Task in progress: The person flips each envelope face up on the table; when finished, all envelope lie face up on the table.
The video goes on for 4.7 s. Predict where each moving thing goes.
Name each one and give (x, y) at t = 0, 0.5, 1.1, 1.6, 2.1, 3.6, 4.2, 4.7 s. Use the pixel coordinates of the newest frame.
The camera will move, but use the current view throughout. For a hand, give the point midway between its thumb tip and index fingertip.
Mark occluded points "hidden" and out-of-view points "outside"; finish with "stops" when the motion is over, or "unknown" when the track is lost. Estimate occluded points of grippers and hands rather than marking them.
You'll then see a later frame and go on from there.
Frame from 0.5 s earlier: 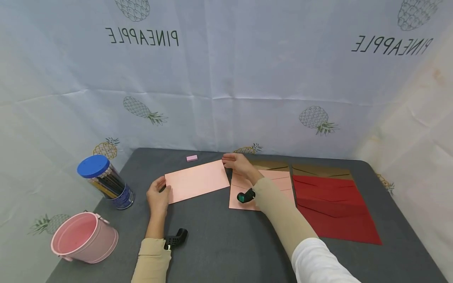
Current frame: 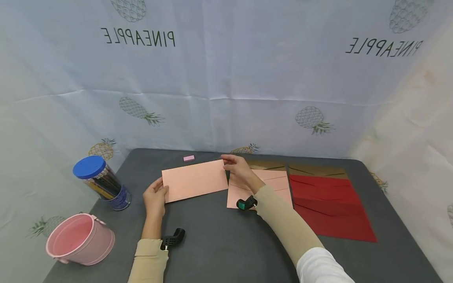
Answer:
pink envelope: (195, 181) (195, 176) (207, 178) (228, 185) (237, 175) (260, 198) (259, 215) (261, 206)
left hand: (162, 183) (164, 178) (173, 178) (195, 180) (210, 176) (227, 190) (228, 206) (232, 199)
right hand: (222, 162) (230, 163) (238, 169) (262, 180) (267, 174) (291, 193) (288, 210) (289, 202)

